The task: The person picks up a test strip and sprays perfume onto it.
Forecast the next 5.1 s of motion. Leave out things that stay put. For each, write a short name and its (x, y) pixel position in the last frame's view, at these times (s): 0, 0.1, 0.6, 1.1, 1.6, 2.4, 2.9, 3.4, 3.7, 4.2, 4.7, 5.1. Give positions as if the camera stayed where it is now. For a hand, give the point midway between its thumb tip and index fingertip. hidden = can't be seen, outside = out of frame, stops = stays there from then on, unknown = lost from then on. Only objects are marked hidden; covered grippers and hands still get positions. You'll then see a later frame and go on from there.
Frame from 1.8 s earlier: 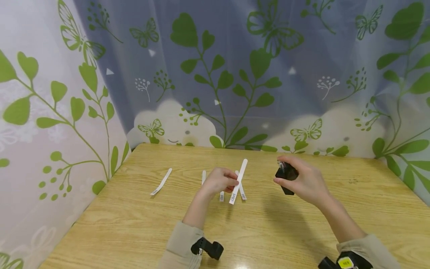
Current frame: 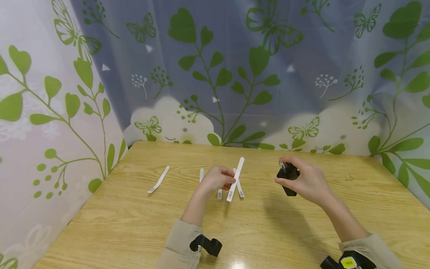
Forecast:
white paper test strip: (236, 179) (236, 179) (235, 181) (234, 180) (234, 180) (230, 178) (217, 173) (199, 171) (191, 171) (179, 175) (181, 178) (180, 179)
left hand: (235, 177) (235, 177) (234, 178) (234, 178) (234, 178) (229, 176) (216, 172) (199, 169) (191, 170) (180, 174) stops

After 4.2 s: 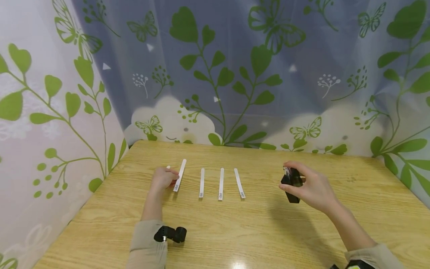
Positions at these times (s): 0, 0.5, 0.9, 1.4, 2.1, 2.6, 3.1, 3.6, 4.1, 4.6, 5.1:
left hand: (181, 174) (181, 176) (181, 177) (178, 177) (190, 170) (198, 172) (203, 175) (203, 180) stops

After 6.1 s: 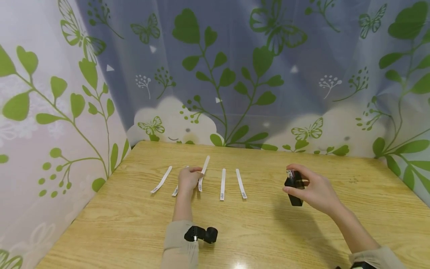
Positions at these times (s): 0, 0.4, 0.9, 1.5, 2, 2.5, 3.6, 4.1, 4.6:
black perfume bottle: (294, 187) (296, 183) (293, 179) (290, 175) (289, 178) (290, 178) (295, 180) stops
white paper test strip: (203, 173) (210, 168) (225, 167) (236, 175) (236, 175) (236, 175) (232, 175) stops
left hand: (204, 170) (210, 164) (224, 165) (235, 171) (235, 171) (235, 172) (231, 171) stops
right hand: (281, 174) (283, 171) (281, 166) (277, 164) (276, 166) (277, 167) (281, 166) stops

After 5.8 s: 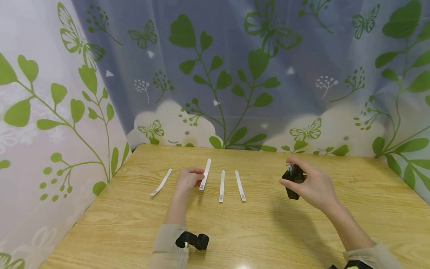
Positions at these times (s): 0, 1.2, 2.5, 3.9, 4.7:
white paper test strip: (206, 174) (201, 182) (199, 186) hidden (199, 185)
left hand: (206, 172) (201, 181) (199, 184) (221, 174) (222, 182)

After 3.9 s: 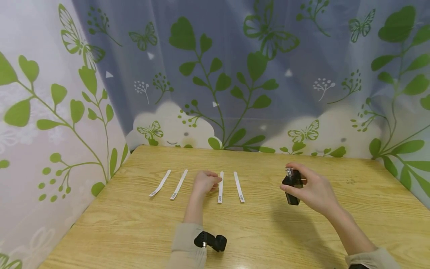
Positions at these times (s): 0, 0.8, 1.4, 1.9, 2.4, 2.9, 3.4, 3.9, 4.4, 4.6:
black perfume bottle: (292, 186) (290, 187) (289, 187) (288, 187) (290, 187) (291, 186) (293, 178) stops
white paper test strip: (220, 187) (221, 187) (222, 184) (225, 183) (219, 179) (217, 166) (232, 167) (240, 170) stops
left hand: (220, 175) (221, 183) (220, 186) (220, 185) (218, 177) (216, 167) (230, 168) (237, 170) stops
right hand: (280, 173) (277, 174) (277, 175) (276, 175) (278, 174) (278, 174) (282, 166) stops

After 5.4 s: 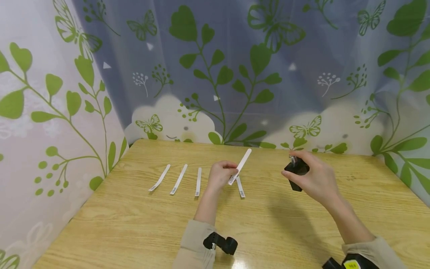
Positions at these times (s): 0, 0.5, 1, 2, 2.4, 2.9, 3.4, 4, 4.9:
white paper test strip: (240, 167) (236, 166) (235, 166) (231, 165) (226, 165) (220, 174) (220, 180) stops
left hand: (237, 167) (234, 166) (233, 166) (229, 165) (224, 166) (220, 173) (219, 179) (218, 180) (214, 179)

